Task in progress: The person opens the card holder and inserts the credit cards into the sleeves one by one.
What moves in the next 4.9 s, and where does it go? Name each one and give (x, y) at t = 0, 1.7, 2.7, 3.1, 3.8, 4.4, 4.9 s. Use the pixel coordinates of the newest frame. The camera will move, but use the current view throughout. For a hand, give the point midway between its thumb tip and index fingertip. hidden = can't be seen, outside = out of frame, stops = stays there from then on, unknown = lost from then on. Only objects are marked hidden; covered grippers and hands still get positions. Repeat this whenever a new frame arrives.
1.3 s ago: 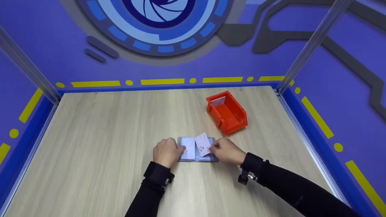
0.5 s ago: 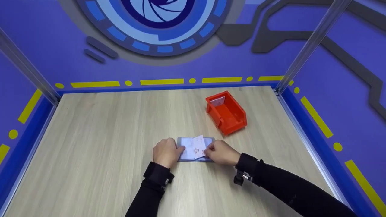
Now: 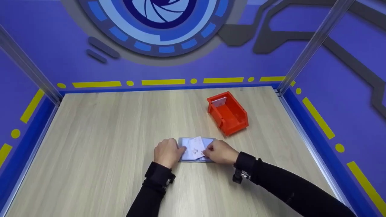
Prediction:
right hand: (209, 157) (203, 152) (213, 148) (213, 147) (197, 141) (191, 147) (206, 134)

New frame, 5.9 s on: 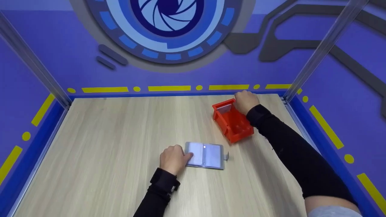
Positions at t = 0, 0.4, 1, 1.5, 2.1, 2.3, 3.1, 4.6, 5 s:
pale pink patterned card: (224, 108) (224, 109) (224, 107) (225, 106) (217, 121) (214, 132) (210, 151) (202, 152) (200, 154)
right hand: (237, 105) (233, 103) (235, 102) (236, 104) (229, 131) (226, 142) (222, 158) (216, 158) (214, 161)

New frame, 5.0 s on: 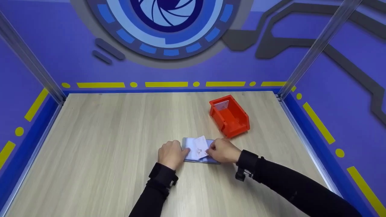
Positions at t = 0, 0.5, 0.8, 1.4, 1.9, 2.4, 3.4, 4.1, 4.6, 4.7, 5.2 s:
grey card holder with clear sleeves: (201, 151) (200, 150) (201, 151) (201, 151) (202, 151) (202, 151) (216, 150) (196, 150) (192, 149) stops
left hand: (186, 153) (187, 153) (186, 153) (185, 152) (185, 152) (186, 153) (189, 154) (185, 151) (174, 142) (174, 142) (186, 146)
right hand: (212, 156) (205, 158) (207, 158) (203, 159) (218, 146) (228, 151) (233, 140) (202, 139) (194, 143) (195, 146) (202, 154)

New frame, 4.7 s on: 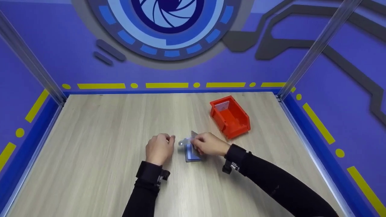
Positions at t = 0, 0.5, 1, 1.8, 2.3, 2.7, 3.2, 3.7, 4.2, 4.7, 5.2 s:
grey card holder with clear sleeves: (193, 148) (194, 149) (193, 147) (202, 137) (198, 143) (198, 149) (201, 150) (197, 153) stops
left hand: (175, 142) (187, 147) (186, 152) (185, 148) (184, 147) (186, 148) (191, 153) (189, 151) (190, 154) stops
right hand: (196, 147) (203, 154) (203, 148) (206, 134) (202, 147) (202, 151) (212, 154) (208, 161) (210, 159) (214, 151) (204, 154)

